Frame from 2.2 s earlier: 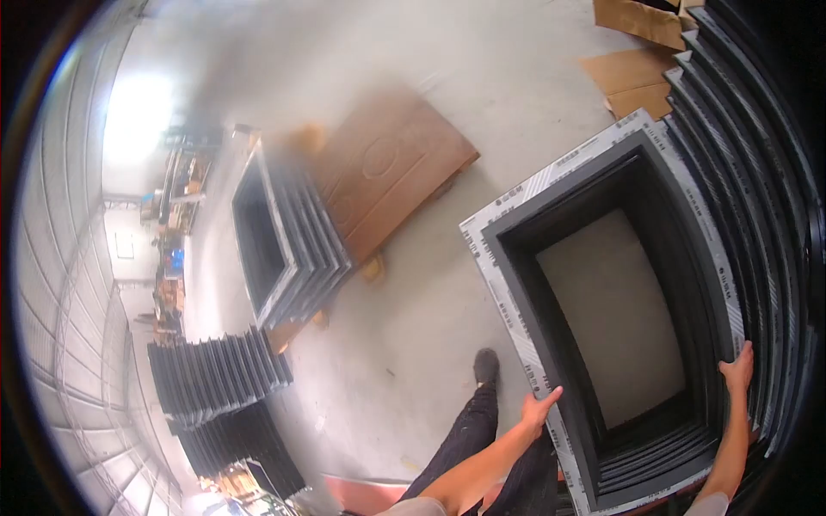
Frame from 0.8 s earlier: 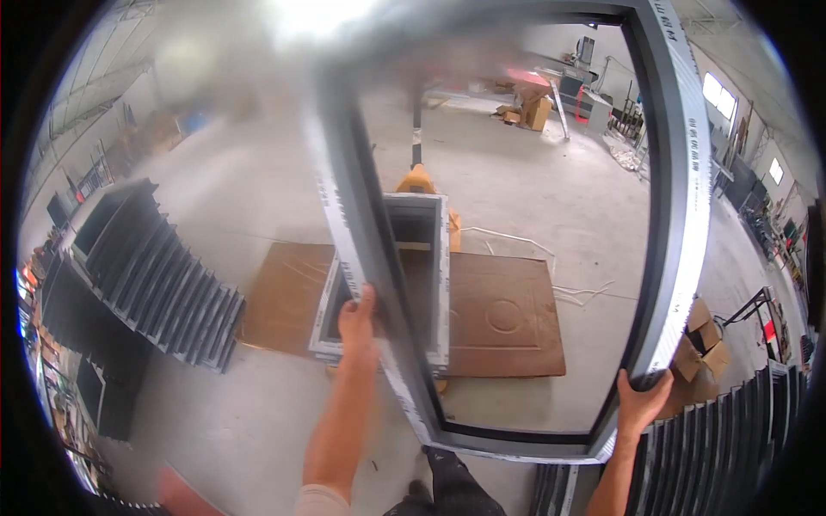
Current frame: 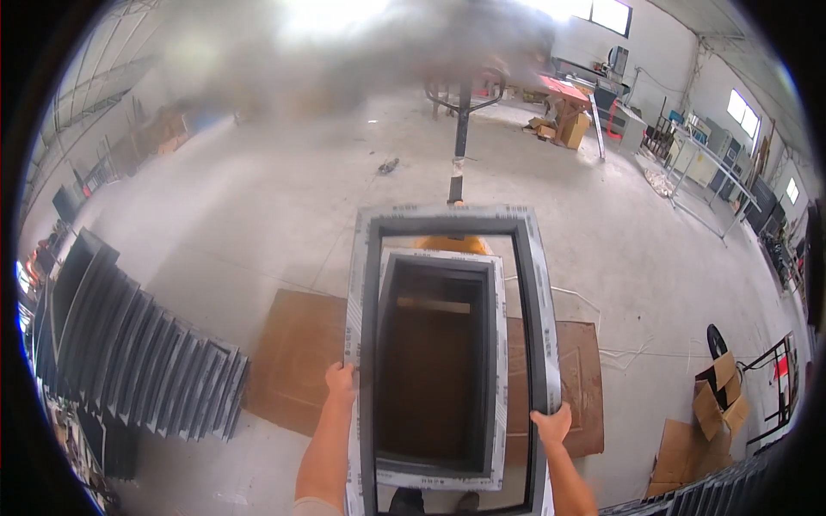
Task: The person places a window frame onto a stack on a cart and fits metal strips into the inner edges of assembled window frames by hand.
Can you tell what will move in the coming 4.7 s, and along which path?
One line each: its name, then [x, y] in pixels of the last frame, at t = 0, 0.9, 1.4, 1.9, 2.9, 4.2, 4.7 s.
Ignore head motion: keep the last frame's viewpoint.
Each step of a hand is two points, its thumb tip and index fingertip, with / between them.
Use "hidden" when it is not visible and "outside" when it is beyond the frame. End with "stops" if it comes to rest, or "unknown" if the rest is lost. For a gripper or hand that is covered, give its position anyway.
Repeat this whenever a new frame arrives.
dark window frame with white protective tape: [452, 361] [438, 334] [463, 344] [485, 334] stops
left hand: [350, 365]/[353, 365] [367, 339]/[350, 339] [409, 425]/[406, 408] [457, 488]/[455, 484] outside outside outside
right hand: [535, 412]/[557, 406] [496, 381]/[527, 370] [479, 429]/[484, 428] outside outside outside outside

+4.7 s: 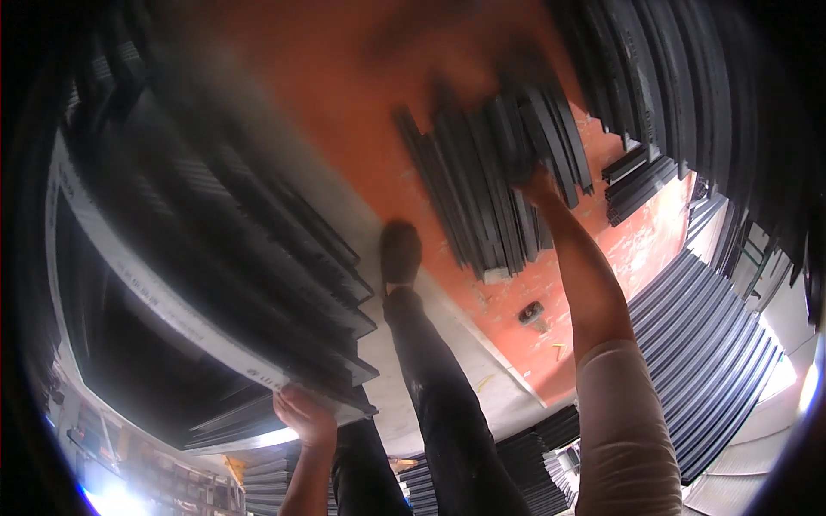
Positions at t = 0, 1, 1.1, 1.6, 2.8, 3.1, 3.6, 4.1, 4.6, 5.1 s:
short dark metal strip: [514, 144] [495, 164] [505, 171] [442, 303] outside outside [148, 484] [136, 445] [139, 437] [140, 439]
left hand: [286, 388]/[292, 376] [287, 388]/[291, 376] [296, 381]/[305, 370] [317, 375]/[309, 369] outside outside/[249, 514] [219, 503]/[203, 489] [156, 439]/[155, 431] stops
right hand: [511, 184]/[527, 160] [493, 202]/[512, 185] [502, 206]/[511, 197] [496, 267]/[488, 248] outside outside [183, 481]/[179, 466] [150, 439]/[149, 425] stops

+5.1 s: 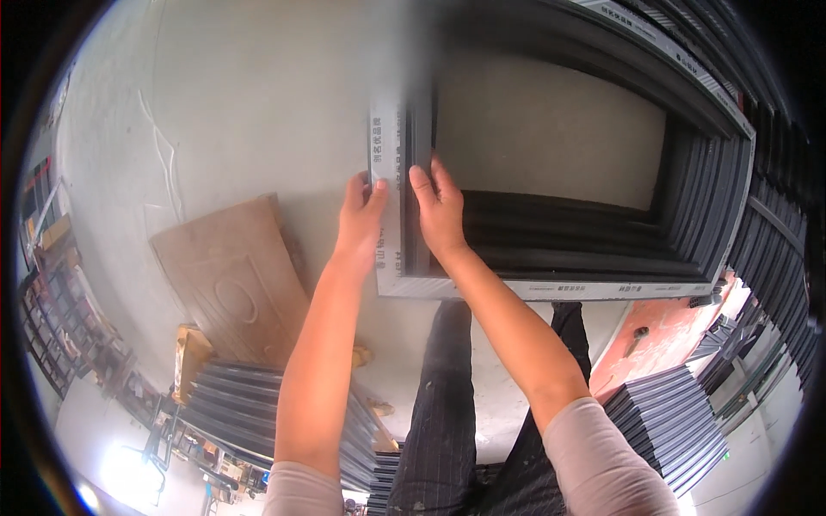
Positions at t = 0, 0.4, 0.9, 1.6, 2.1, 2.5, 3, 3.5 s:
short dark metal strip: [421, 142] [417, 147] [413, 129] [440, 111] stops
left hand: [380, 182]/[375, 175] [383, 178]/[381, 169] [390, 152]/[367, 164] [393, 148]/[332, 126] [493, 319]/[472, 306] [665, 327]/[661, 320] [687, 257]/[680, 257] [712, 221]/[704, 210]
right hand: [417, 168]/[420, 150] [410, 176]/[423, 160] [395, 167]/[415, 167] [527, 306]/[536, 291] [598, 385]/[609, 368] [623, 375]/[623, 366] [690, 301]/[682, 303] [689, 271]/[686, 273]

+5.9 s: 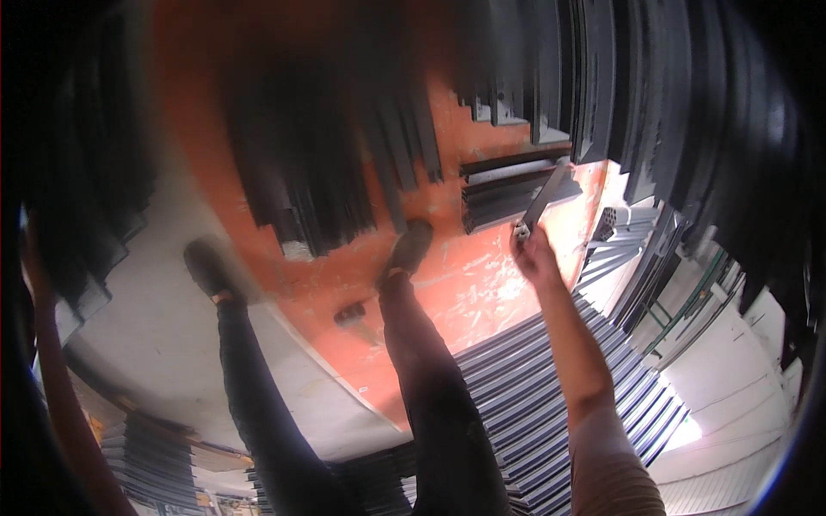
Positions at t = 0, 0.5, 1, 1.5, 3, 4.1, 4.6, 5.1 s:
short dark metal strip: [543, 199] [51, 379] hidden hidden hidden hidden hidden hidden
right hand: [533, 222]/[524, 221] [226, 491]/[229, 478] [80, 444]/[83, 433] unknown

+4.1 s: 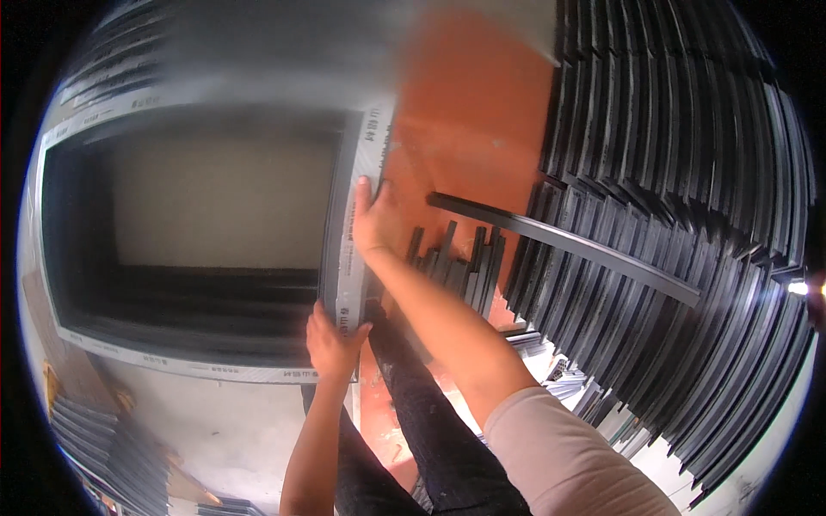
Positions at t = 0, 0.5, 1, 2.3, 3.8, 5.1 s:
short dark metal strip: [338, 219] [345, 242] stops
long dark metal strip: [568, 241] [568, 241] [579, 246] [167, 372] [214, 347] [217, 348]
left hand: [363, 328]/[318, 301] [371, 338]/[324, 313] [357, 341]/[313, 314] [208, 385]/[199, 391] [160, 328]/[157, 323] [170, 353]/[166, 327]
right hand: [361, 180]/[375, 190] [463, 264]/[470, 257] [604, 260]/[606, 252] [271, 430]/[270, 401] [258, 354]/[271, 348] [260, 356]/[263, 338]

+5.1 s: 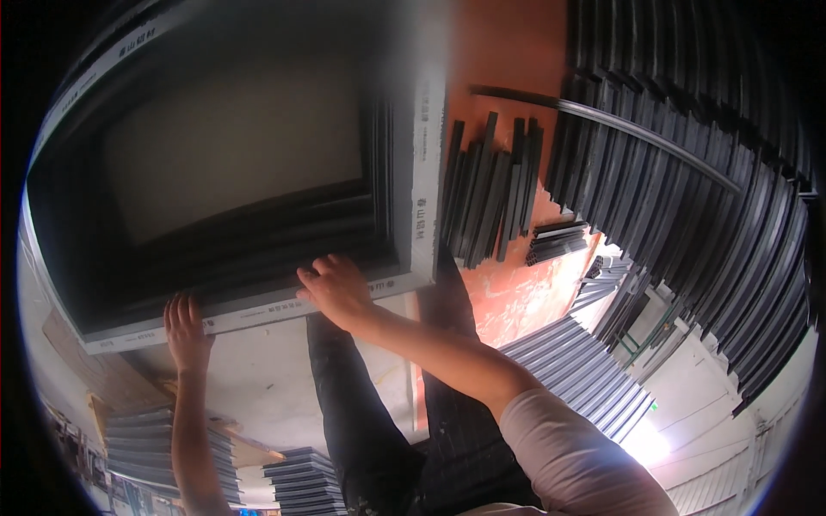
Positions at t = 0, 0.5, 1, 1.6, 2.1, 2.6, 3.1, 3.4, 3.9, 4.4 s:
long dark metal strip: [252, 298] [239, 312] [211, 325] [221, 312] [150, 240] [131, 88] [187, 65] [204, 36] [208, 39] [469, 186]
left hand: [199, 320]/[190, 293] [203, 334]/[194, 310] [190, 341]/[184, 318] [196, 328]/[187, 304] [106, 265]/[76, 247] [105, 98]/[124, 100] [121, 90]/[128, 88] [125, 63]/[134, 57] [118, 68]/[130, 63] [426, 174]/[421, 144]
right hand: [304, 294]/[304, 272] [297, 308]/[315, 293] [284, 306]/[314, 298] [292, 301]/[310, 285] [276, 235]/[278, 207] [259, 59]/[263, 32] [258, 52]/[250, 38] [353, 95]/[350, 84] [392, 96]/[391, 84] [483, 204]/[476, 137]

